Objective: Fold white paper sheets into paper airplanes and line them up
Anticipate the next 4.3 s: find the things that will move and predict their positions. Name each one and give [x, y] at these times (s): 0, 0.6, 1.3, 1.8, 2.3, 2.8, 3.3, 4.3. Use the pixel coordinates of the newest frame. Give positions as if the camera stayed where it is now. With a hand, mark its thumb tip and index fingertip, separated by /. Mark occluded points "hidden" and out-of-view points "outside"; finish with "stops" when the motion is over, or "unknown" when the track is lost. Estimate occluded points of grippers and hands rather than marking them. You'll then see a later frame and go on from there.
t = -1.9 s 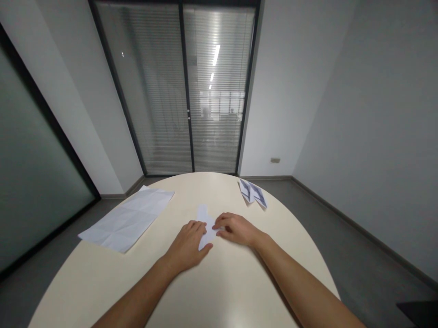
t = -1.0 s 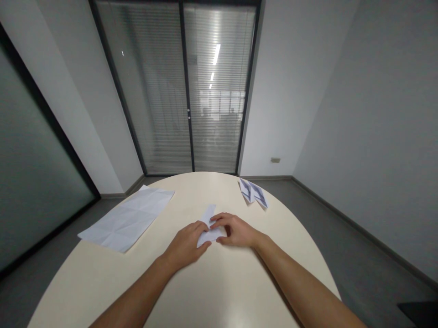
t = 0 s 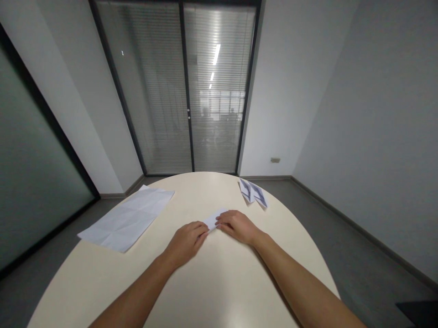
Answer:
white paper being folded: [211, 221] [210, 221] [209, 215] stops
left hand: [206, 233]/[211, 234] [197, 223]/[200, 224] [191, 221]/[192, 219] [187, 221]/[189, 218] [187, 222]/[190, 217] [187, 226]/[192, 223] [193, 228]/[198, 222] [192, 224]/[197, 222]
right hand: [218, 226]/[215, 226] [220, 224]/[217, 220] [226, 215]/[220, 211] [229, 213]/[228, 212] [229, 214]/[228, 214] [228, 217]/[226, 218] [213, 229]/[220, 212] [223, 222]/[218, 217]

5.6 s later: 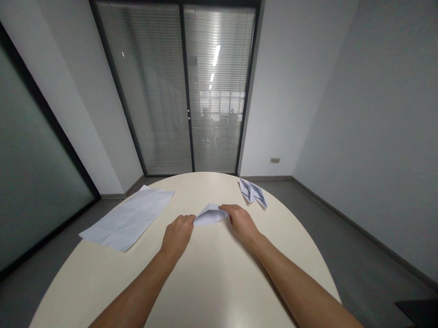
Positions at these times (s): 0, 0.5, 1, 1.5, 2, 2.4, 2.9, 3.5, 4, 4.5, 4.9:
white paper being folded: [211, 216] [213, 222] [211, 223] [212, 226] [211, 229] [213, 228] [213, 229] [214, 229] [208, 224] [208, 224] [211, 231]
left hand: [191, 222]/[194, 221] [200, 227]/[200, 213] [198, 227]/[200, 210] [203, 228]/[206, 220] [207, 236]/[208, 224] [206, 234]/[209, 225] [206, 236]/[208, 227] [206, 236]/[208, 228] [203, 232]/[204, 225] [204, 231]/[205, 224] [207, 240]/[209, 232]
right hand: [235, 217]/[219, 208] [227, 213]/[215, 201] [216, 231]/[204, 213] [215, 234]/[208, 213] [211, 244]/[209, 212] [212, 234]/[211, 214] [213, 231]/[213, 212] [219, 226]/[217, 211] [216, 228]/[214, 221] [211, 241]/[211, 218] [214, 241]/[209, 221]

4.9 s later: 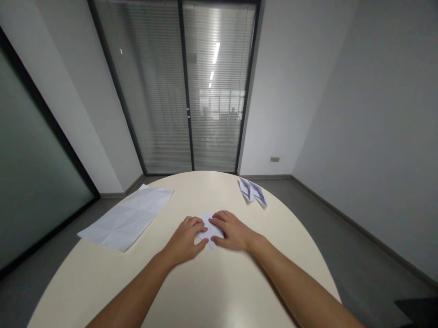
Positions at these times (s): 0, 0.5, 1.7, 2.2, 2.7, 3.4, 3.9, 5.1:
left hand: [206, 239]/[209, 231] [207, 239]/[210, 231] [206, 235]/[209, 234] [204, 230]/[207, 232] [202, 228]/[205, 227] [200, 224]/[202, 223] [196, 222]/[198, 215] [196, 225]/[197, 226]
right hand: [214, 240]/[209, 220] [214, 234]/[211, 216] [214, 235]/[212, 234] [215, 234]/[214, 232] [217, 225]/[215, 226] [219, 219]/[215, 218] [219, 219]/[212, 214] [205, 244]/[208, 217]

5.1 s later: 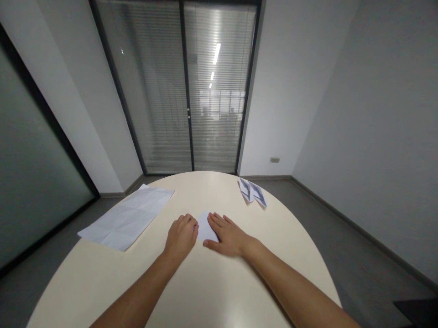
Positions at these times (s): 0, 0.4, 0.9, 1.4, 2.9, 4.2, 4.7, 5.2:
left hand: [196, 225]/[197, 226] [197, 229]/[202, 229] [208, 237]/[207, 228] [207, 241]/[212, 237] [191, 229]/[200, 225] [198, 228]/[204, 221] [203, 232]/[207, 229] [205, 238]/[208, 226]
right hand: [205, 244]/[208, 217] [213, 240]/[207, 226] [218, 230]/[211, 227] [217, 229]/[211, 220] [229, 221]/[219, 221] [218, 226]/[209, 217] [211, 237]/[207, 219] [217, 232]/[209, 223]

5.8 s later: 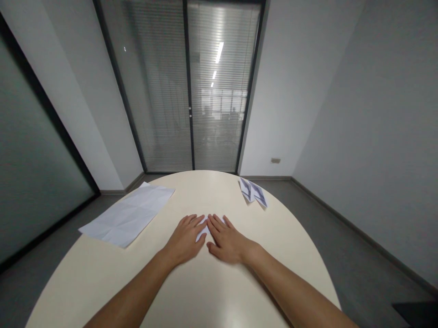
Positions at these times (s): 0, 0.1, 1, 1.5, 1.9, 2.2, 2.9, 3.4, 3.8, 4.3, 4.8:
left hand: [204, 234]/[210, 223] [204, 231]/[210, 223] [202, 236]/[209, 229] [204, 239]/[205, 224] [202, 235]/[203, 226] [199, 230]/[199, 226] [194, 222]/[195, 216] [198, 226]/[206, 220] [203, 235]/[210, 232] [202, 232]/[206, 227] [204, 237]/[207, 230]
right hand: [208, 245]/[205, 221] [207, 246]/[205, 221] [209, 244]/[211, 215] [212, 234]/[208, 220] [212, 231]/[210, 225] [212, 229]/[213, 225] [214, 220]/[211, 215] [215, 221]/[210, 216] [216, 221]/[212, 221] [210, 237]/[206, 221] [209, 237]/[205, 218]

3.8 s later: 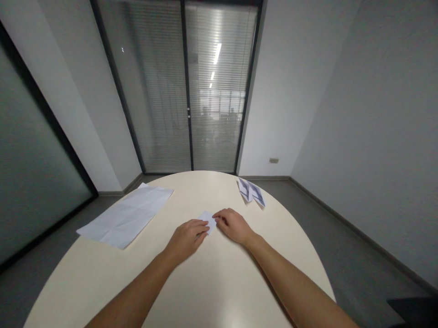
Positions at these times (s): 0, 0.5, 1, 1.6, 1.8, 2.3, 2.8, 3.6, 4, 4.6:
left hand: [205, 232]/[212, 229] [204, 229]/[208, 224] [205, 234]/[209, 227] [207, 233]/[211, 223] [206, 231]/[209, 220] [206, 231]/[209, 221] [206, 230]/[210, 222] [207, 233]/[207, 222] [205, 232]/[200, 209] [202, 219]/[206, 217]
right hand: [218, 218]/[213, 218] [211, 234]/[207, 219] [211, 234]/[207, 216] [212, 223]/[208, 221] [211, 232]/[208, 220] [211, 236]/[213, 237] [211, 229]/[207, 216] [213, 228]/[215, 224] [213, 224]/[212, 215] [211, 217]/[208, 215]

